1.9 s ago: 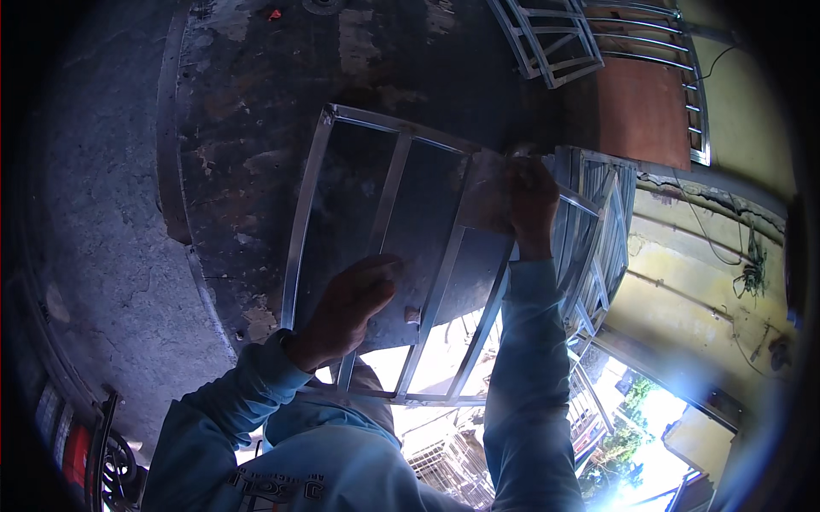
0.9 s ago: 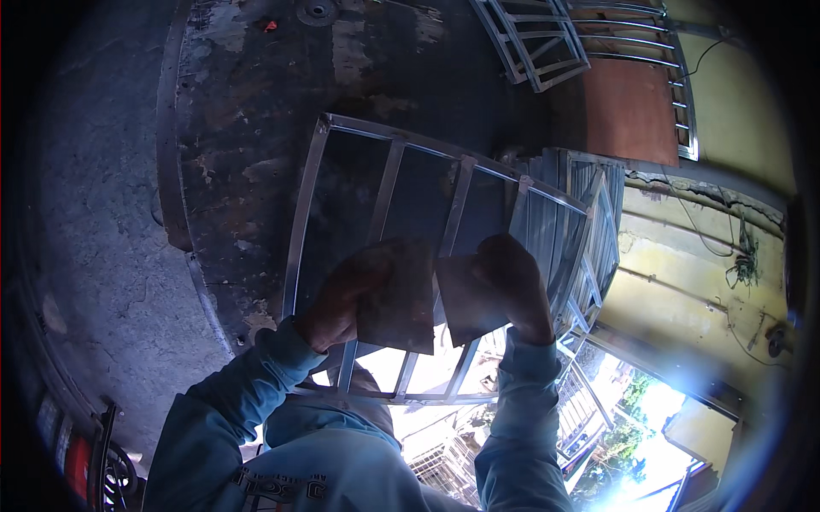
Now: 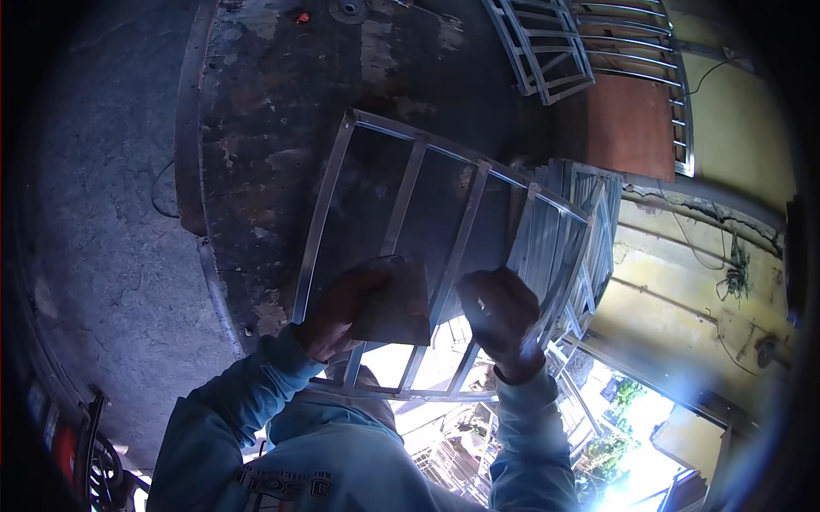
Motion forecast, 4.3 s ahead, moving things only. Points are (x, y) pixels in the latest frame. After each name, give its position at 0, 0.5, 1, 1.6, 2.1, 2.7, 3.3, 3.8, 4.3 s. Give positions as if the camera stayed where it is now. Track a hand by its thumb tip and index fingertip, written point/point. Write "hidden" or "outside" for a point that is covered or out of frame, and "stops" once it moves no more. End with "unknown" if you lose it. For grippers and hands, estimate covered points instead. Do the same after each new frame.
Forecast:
dark metal putty scraper plate: (393, 302) (403, 262) (399, 274) (370, 298) (360, 296) (368, 313) (151, 329) (194, 312) (238, 173)
putty-smeared metal scraper plate: (471, 297) (493, 295) (448, 289) (436, 176) (427, 172) (424, 305) (446, 350) (387, 264) (402, 205)
left hand: (378, 280)/(400, 263) (377, 249)/(394, 221) (391, 273)/(412, 250) (360, 293)/(372, 274) (348, 291)/(359, 274) (363, 291)/(387, 268) (116, 329)/(130, 270) (165, 295)/(180, 262) (233, 162)/(255, 149)
right hand: (467, 289)/(466, 280) (496, 300)/(495, 292) (444, 297)/(439, 286) (459, 148)/(462, 138) (448, 142)/(451, 137) (425, 275)/(426, 258) (479, 360)/(463, 331) (402, 240)/(401, 233) (416, 179)/(414, 178)

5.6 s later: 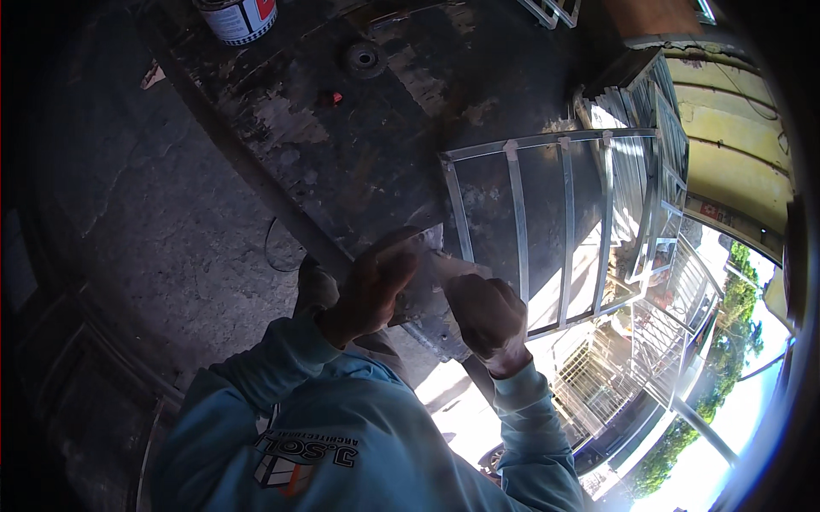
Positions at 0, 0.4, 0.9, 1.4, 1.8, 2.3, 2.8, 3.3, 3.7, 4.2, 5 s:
dark metal putty scraper plate: (413, 275) (393, 280) (383, 261) (386, 258) (389, 256) (401, 263) (383, 217) (403, 266) (396, 257) stops
putty-smeared metal scraper plate: (456, 273) (479, 203) (460, 194) (464, 197) (453, 189) (456, 261) (440, 245) (467, 227) (465, 196) (472, 205) (474, 216)
left hand: (412, 266)/(420, 237) (398, 268)/(405, 246) (385, 265)/(389, 237) (384, 259)/(392, 235) (385, 250)/(389, 229) (399, 239)/(411, 223) (372, 203)/(378, 184) (416, 252)/(421, 225) (398, 238)/(402, 218) (398, 241)/(401, 219) (391, 234)/(397, 219)
right hand: (464, 304)/(458, 286) (492, 188)/(497, 174) (470, 183)/(474, 174) (472, 186)/(478, 178) (466, 177)/(478, 164) (462, 239)/(479, 210) (460, 254)/(453, 244) (467, 214)/(464, 206) (482, 176)/(483, 172) (484, 184)/(485, 181) (485, 194)/(491, 191)

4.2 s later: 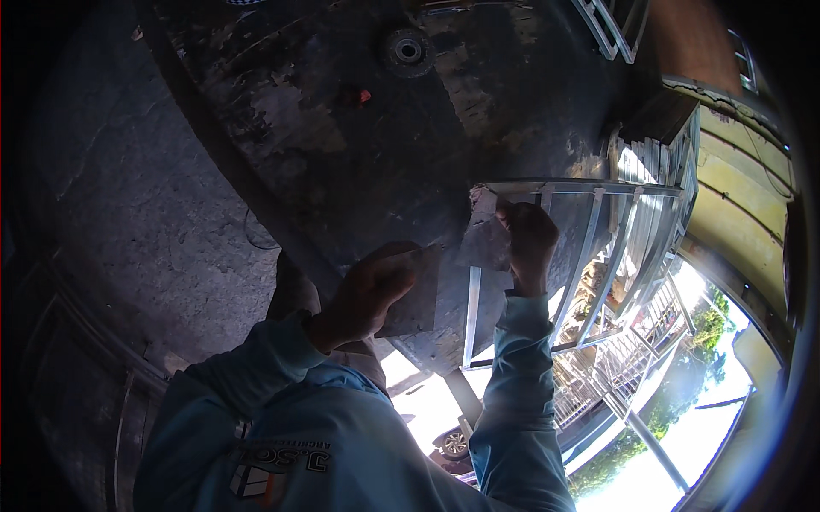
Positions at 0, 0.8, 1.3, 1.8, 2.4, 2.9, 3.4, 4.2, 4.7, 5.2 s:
dark metal putty scraper plate: (409, 294) (402, 292) (406, 291) (427, 287) (391, 275) (410, 286) (389, 269) (405, 317) (386, 274) (383, 273)
putty-smeared metal scraper plate: (486, 233) (485, 246) (476, 232) (485, 305) (511, 193) (512, 286) (470, 247) (462, 331) (472, 253) (484, 244)
left hand: (414, 283)/(417, 252) (407, 273)/(411, 250) (409, 276)/(415, 254) (421, 262)/(435, 244) (385, 264)/(394, 234) (402, 254)/(419, 238) (368, 245)/(391, 217) (405, 277)/(430, 264) (373, 238)/(397, 222) (371, 236)/(392, 222)
right hand: (503, 213)/(504, 211) (502, 224)/(508, 222) (496, 211)/(503, 210) (481, 271)/(491, 264) (505, 151)/(498, 149) (500, 259)/(518, 222) (489, 217)/(488, 211) (466, 303)/(477, 284) (478, 249)/(484, 242) (490, 235)/(494, 226)

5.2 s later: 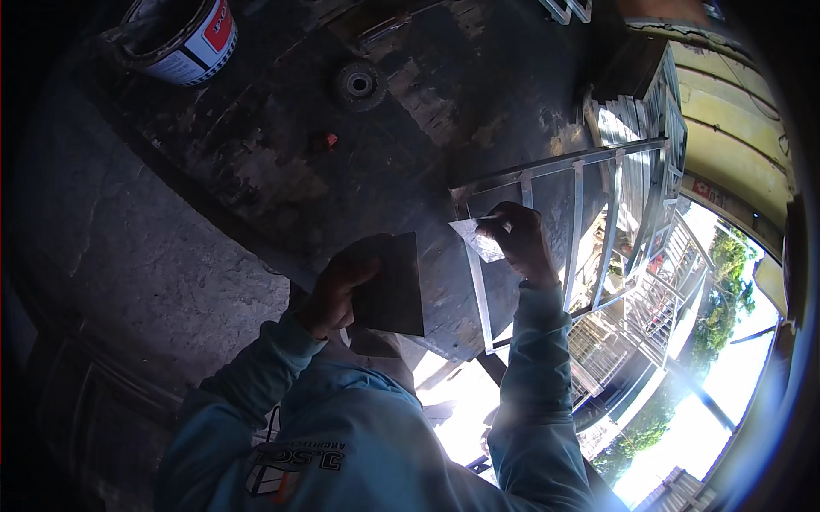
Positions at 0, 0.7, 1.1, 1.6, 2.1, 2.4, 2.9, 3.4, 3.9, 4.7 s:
dark metal putty scraper plate: (389, 287) (393, 283) (395, 280) (403, 283) (430, 334) (432, 359) (472, 417) (472, 427) (469, 339) (451, 364)
putty-smeared metal scraper plate: (479, 238) (492, 222) (464, 229) (472, 230) (473, 332) (522, 339) (482, 410) (480, 422) (468, 381) (494, 389)
left hand: (371, 258)/(389, 238) (376, 256)/(395, 237) (379, 252)/(397, 232) (389, 257)/(404, 237) (437, 309)/(451, 295) (433, 340)/(446, 329) (479, 404)/(492, 399) (483, 412)/(488, 412) (463, 343)/(463, 328) (460, 345)/(458, 347)
right hand: (483, 228)/(486, 218) (502, 204)/(502, 201) (482, 206)/(482, 205) (498, 214)/(498, 215) (476, 319)/(475, 303) (504, 362)/(511, 356) (472, 422)/(479, 421) (493, 415)/(498, 401) (483, 377)/(487, 368) (485, 403)/(505, 398)

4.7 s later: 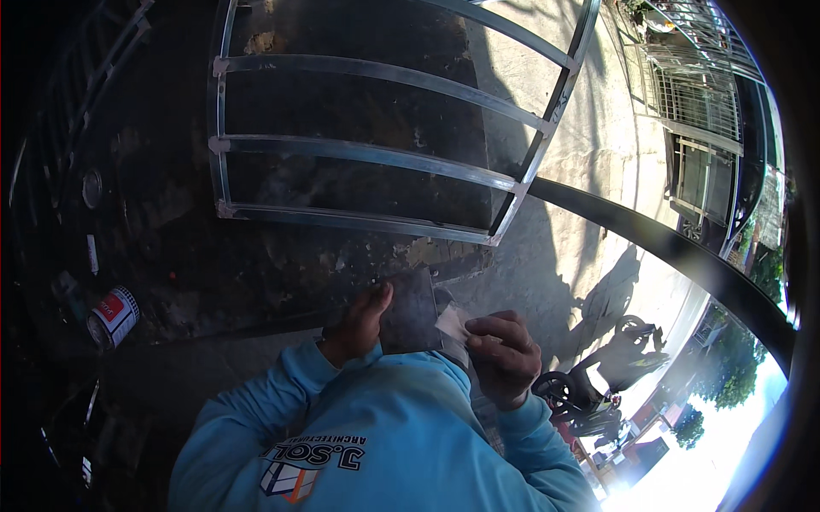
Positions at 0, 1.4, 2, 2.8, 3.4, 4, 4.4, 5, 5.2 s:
dark metal putty scraper plate: (409, 312) (424, 288) (526, 277) (568, 162) (584, 203) (477, 136) (400, 99) (574, 121) (619, 86)
left hand: (392, 290)/(416, 282) (395, 284)/(403, 257) (509, 273)/(504, 249) (561, 152)/(534, 124) (566, 204)/(545, 180) (456, 133)/(435, 119) (385, 109)/(350, 95) (571, 131)/(521, 114) (607, 90)/(580, 68)
right hand: (461, 346)/(467, 335) (463, 232)/(444, 217) (575, 238)/(560, 219) (627, 120)/(582, 114) (646, 117)/(614, 116) (594, 85)/(570, 71) outside (626, 7)/outside (630, 37)/(622, 27)

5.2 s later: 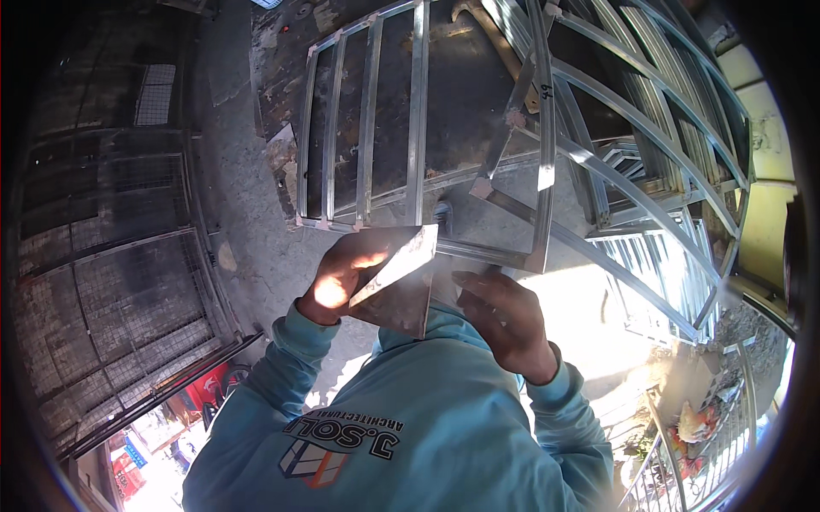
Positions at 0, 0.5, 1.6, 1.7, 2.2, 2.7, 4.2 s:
dark metal putty scraper plate: (397, 279) (396, 267) (285, 112) (283, 117) (279, 110) (386, 126) (481, 151)
left hand: (376, 250)/(402, 234) (380, 225)/(412, 228) (261, 97)/(287, 83) (257, 104)/(282, 89) (259, 97)/(283, 78) (363, 98)/(394, 105) (471, 116)/(509, 123)
right hand: (474, 309)/(460, 276) (442, 298)/(431, 274) (418, 252)/(419, 256) (413, 254)/(418, 255) (409, 280)/(425, 270) (579, 356)/(596, 321) (474, 251)/(491, 214)

